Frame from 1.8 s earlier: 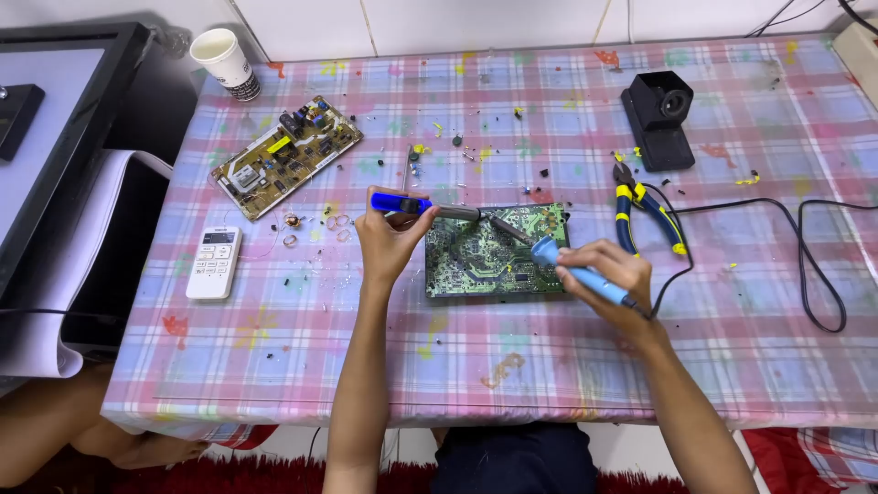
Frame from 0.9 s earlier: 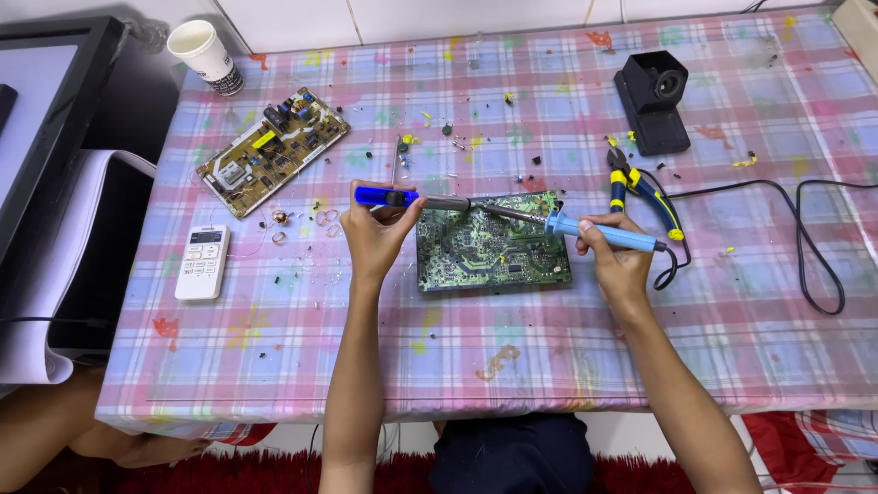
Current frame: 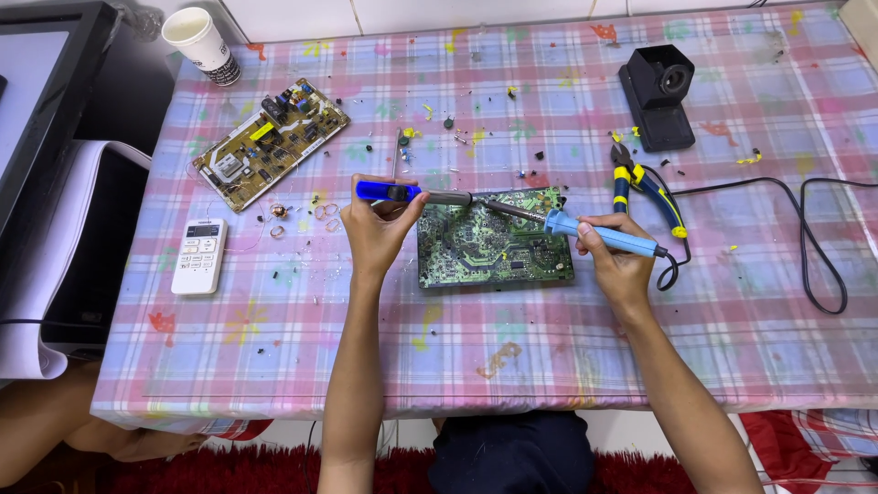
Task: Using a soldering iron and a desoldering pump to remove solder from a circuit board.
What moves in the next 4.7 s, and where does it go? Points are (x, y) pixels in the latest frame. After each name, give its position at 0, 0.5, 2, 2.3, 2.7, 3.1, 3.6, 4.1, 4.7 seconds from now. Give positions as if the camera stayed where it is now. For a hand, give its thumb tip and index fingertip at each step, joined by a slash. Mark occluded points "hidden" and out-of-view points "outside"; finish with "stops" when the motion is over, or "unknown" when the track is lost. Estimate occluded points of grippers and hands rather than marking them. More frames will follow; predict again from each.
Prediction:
light blue soldering iron: (571, 226) (566, 231) (608, 209) (619, 206) (592, 214) (580, 213) stops
blue and grey desoldering pump: (414, 195) (416, 195) (438, 191) (469, 156) (369, 183) (357, 185) (357, 210) stops
left hand: (424, 194)/(392, 185) (428, 195)/(396, 187) (453, 194)/(426, 181) (485, 155)/(465, 127) (371, 178)/(335, 162) (361, 177)/(349, 160) (342, 197)/(376, 225) (333, 197)/(330, 186) (357, 200)/(332, 202)
right hand: (579, 223)/(582, 222) (568, 228)/(572, 226) (623, 205)/(626, 203) (635, 201)/(641, 201) (606, 209)/(611, 206) (592, 207)/(597, 205) stops

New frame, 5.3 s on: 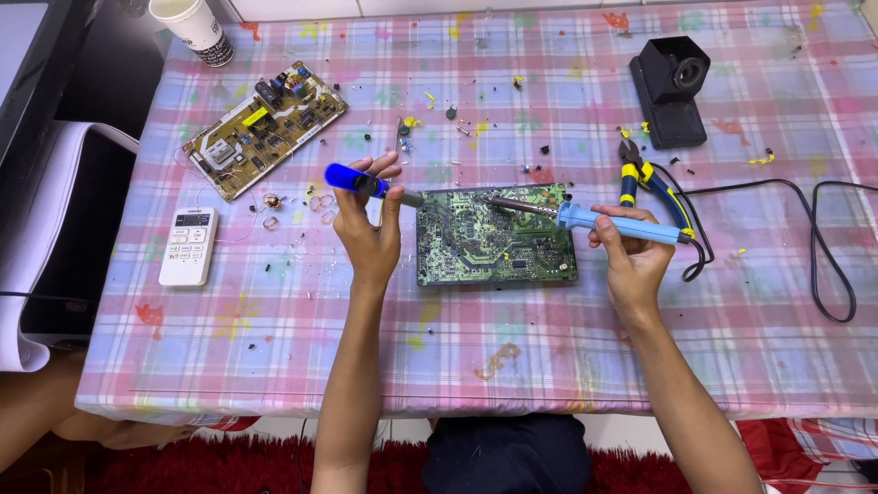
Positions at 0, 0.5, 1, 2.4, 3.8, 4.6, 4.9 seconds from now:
light blue soldering iron: (583, 218) (579, 220) (528, 174) (585, 179) (562, 171) (503, 145) (505, 144)
right hand: (598, 212)/(604, 211) (593, 214)/(597, 214) (521, 167)/(528, 164) (600, 165)/(599, 168) (560, 162)/(568, 158) (493, 143)/(500, 130) (490, 142)/(505, 135)

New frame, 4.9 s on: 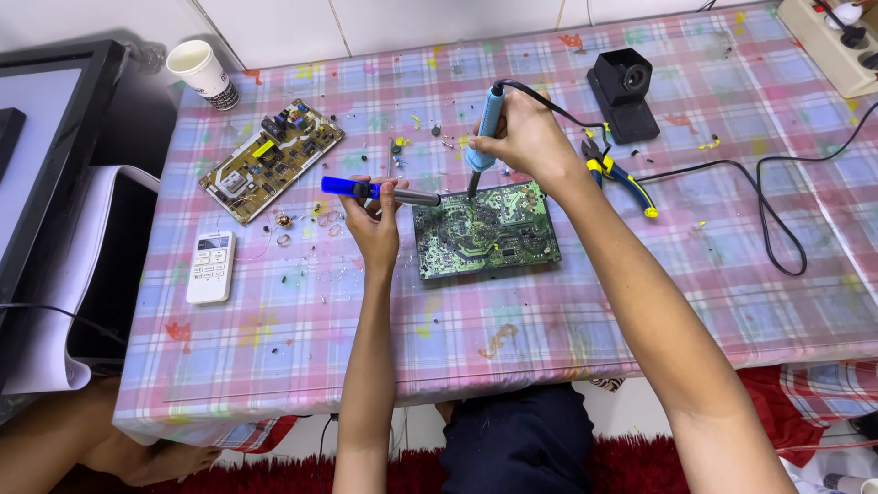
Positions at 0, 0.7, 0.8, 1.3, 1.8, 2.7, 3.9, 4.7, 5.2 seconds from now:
light blue soldering iron: (484, 143) (487, 143) (495, 144) (550, 164) (555, 175) (491, 142) (481, 136) (551, 157) (592, 152)
blue and grey desoldering pump: (381, 192) (373, 191) (375, 191) (394, 191) (406, 191) (398, 186) (407, 187) (420, 191) (468, 153)
left hand: (386, 186)/(371, 181) (373, 187)/(358, 179) (373, 186)/(360, 179) (400, 187)/(385, 179) (414, 190)/(398, 181) (406, 187)/(387, 176) (418, 189)/(399, 176) (430, 195)/(413, 182) (480, 162)/(474, 146)
right hand: (472, 142)/(483, 135) (478, 142)/(480, 143) (487, 137)/(490, 141) (558, 152)/(558, 152) (567, 161)/(566, 163) (480, 144)/(483, 142) (469, 133)/(472, 136) (553, 146)/(555, 142) (608, 140)/(613, 142)

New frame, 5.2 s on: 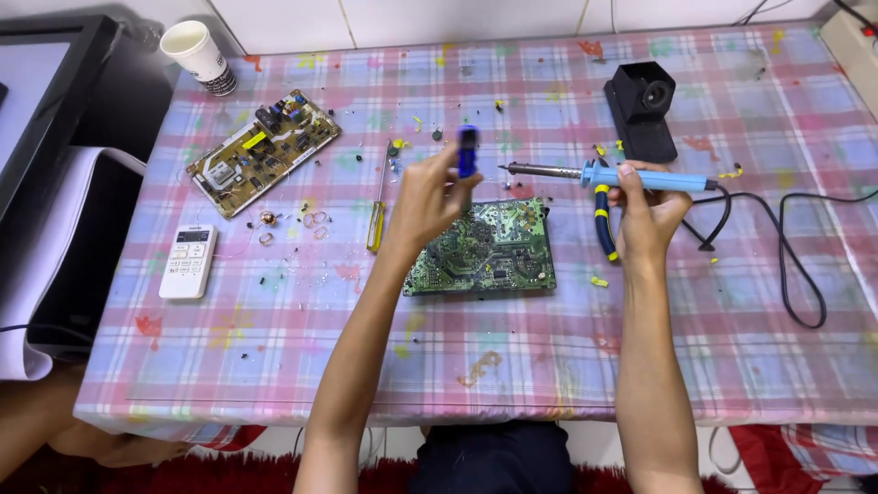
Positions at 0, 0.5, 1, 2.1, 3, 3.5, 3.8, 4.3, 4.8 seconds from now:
light blue soldering iron: (604, 176) (564, 193) (558, 194) (472, 156) (466, 148) (476, 144) (498, 151) (556, 190) (558, 195)
blue and grey desoldering pump: (466, 167) (366, 181) (368, 181) (336, 204) (334, 179) (338, 186) (364, 183) (399, 189) (406, 189)
left hand: (478, 178)/(474, 160) (381, 180)/(366, 170) (385, 179)/(368, 170) (302, 194)/(350, 210) (357, 176)/(332, 163) (351, 182)/(320, 162) (377, 183)/(353, 172) (407, 189)/(384, 172) (414, 190)/(394, 174)
right hand: (622, 165)/(628, 166) (572, 178)/(576, 181) (564, 180)/(567, 185) (463, 164)/(464, 148) (454, 155)/(460, 148) (465, 148)/(468, 140) (483, 150)/(490, 145) (564, 178)/(566, 178) (566, 182)/(570, 183)

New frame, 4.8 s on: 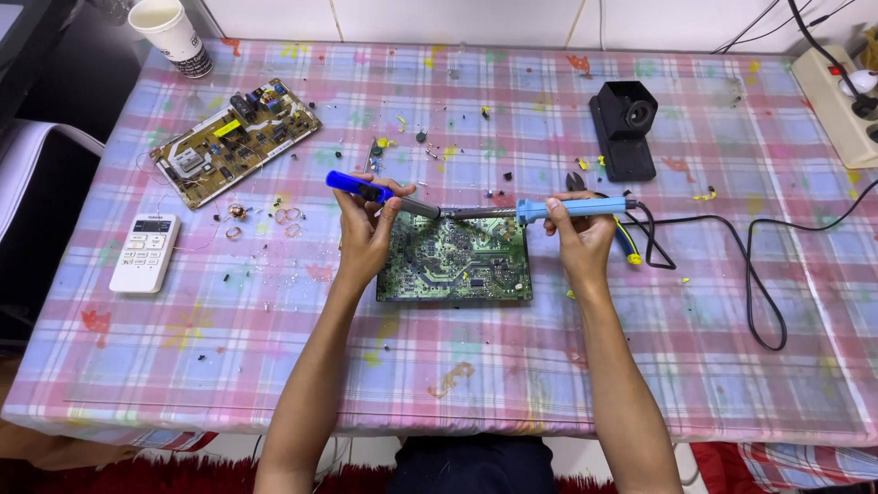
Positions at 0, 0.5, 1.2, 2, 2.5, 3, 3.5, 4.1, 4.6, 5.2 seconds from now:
light blue soldering iron: (539, 210) (592, 201) (540, 213) (538, 215) (535, 215) (538, 211) (542, 210) (539, 213) (544, 212) (540, 218)
blue and grey desoldering pump: (384, 195) (439, 209) (344, 197) stops
left hand: (392, 196)/(372, 178) (451, 220)/(440, 196) (370, 193)/(347, 179) stops
right hand: (548, 198)/(552, 199) (613, 192)/(616, 197) (554, 199)/(556, 203) (553, 200)/(554, 204) (549, 201)/(549, 206) (551, 201)/(552, 205) (558, 199)/(559, 202) (554, 199)/(555, 203) (562, 198)/(563, 202) (554, 201)/(554, 207)

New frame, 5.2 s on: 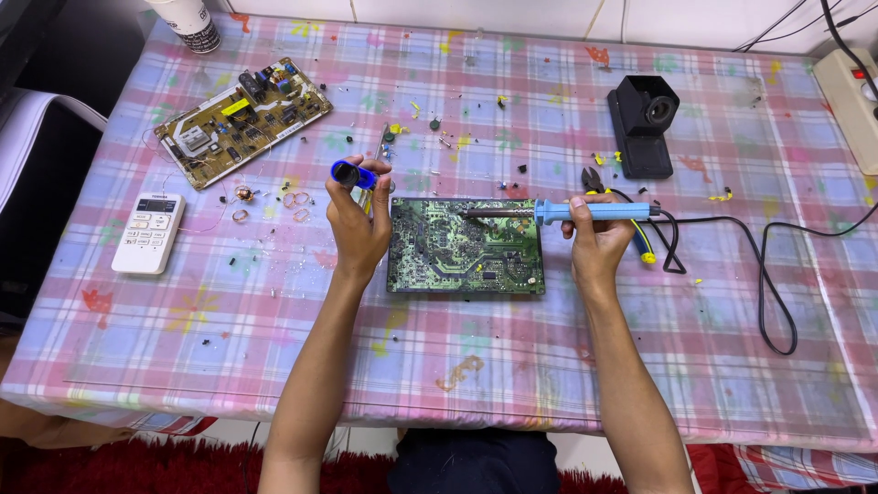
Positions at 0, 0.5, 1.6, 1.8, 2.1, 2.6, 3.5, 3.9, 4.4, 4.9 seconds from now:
light blue soldering iron: (557, 211) (502, 158) (471, 150) (474, 151) (473, 151) (474, 151) (516, 171) (524, 171) (564, 175) (584, 200)
blue and grey desoldering pump: (358, 177) (331, 168) (315, 177) (324, 179) (319, 178) (371, 168) (403, 198) (403, 198) (407, 199) (427, 184)
left hand: (383, 176)/(361, 159) (361, 170)/(333, 151) (302, 170)/(342, 199) (315, 169)/(346, 207) (318, 174)/(298, 172) (389, 180)/(369, 142) (421, 202)/(402, 187) (421, 202)/(400, 188) (426, 205)/(406, 192) (443, 190)/(430, 176)
right hand: (573, 194)/(573, 201) (489, 143)/(501, 149) (457, 155)/(461, 145) (460, 154)/(463, 145) (458, 156)/(462, 145) (458, 156)/(464, 146) (511, 163)/(518, 153) (527, 161)/(528, 156) (576, 162)/(578, 163) (597, 187)/(601, 190)

